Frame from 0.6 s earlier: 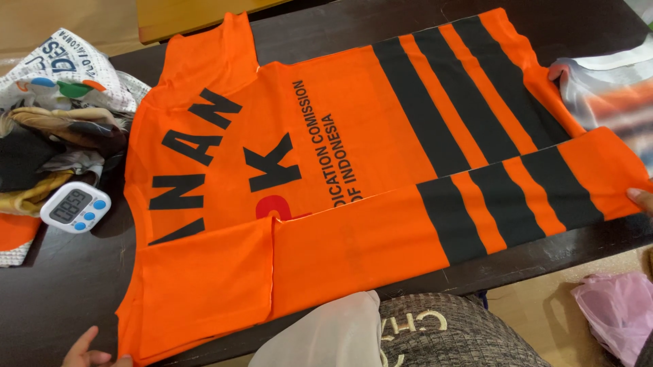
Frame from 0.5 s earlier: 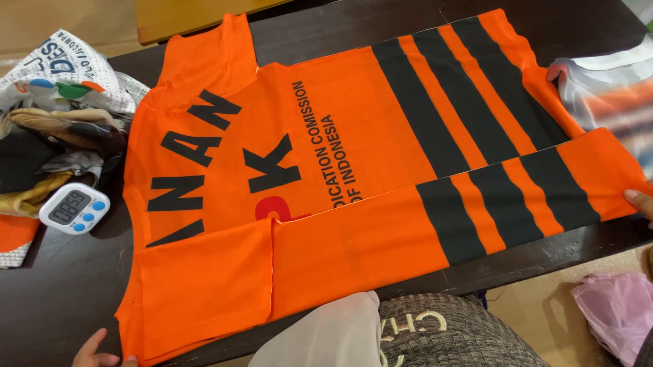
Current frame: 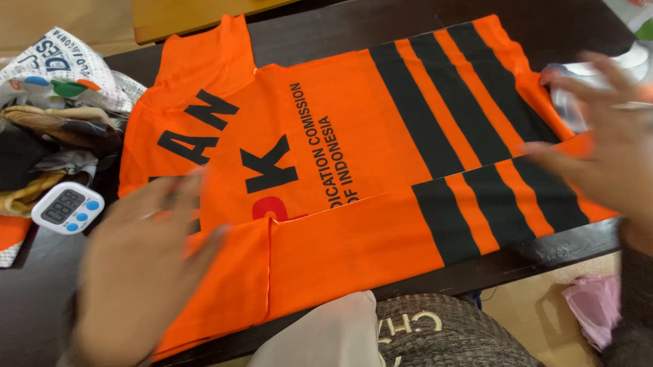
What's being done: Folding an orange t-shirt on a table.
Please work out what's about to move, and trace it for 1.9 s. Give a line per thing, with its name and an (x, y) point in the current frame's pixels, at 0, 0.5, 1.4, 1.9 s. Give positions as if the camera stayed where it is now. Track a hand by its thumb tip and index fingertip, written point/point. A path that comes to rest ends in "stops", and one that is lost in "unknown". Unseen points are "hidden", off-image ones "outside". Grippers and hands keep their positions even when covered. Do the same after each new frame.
left hand: (221, 234)/(195, 175) (321, 203)/(313, 158) stops
right hand: (523, 150)/(554, 92) (360, 184)/(350, 146) stops

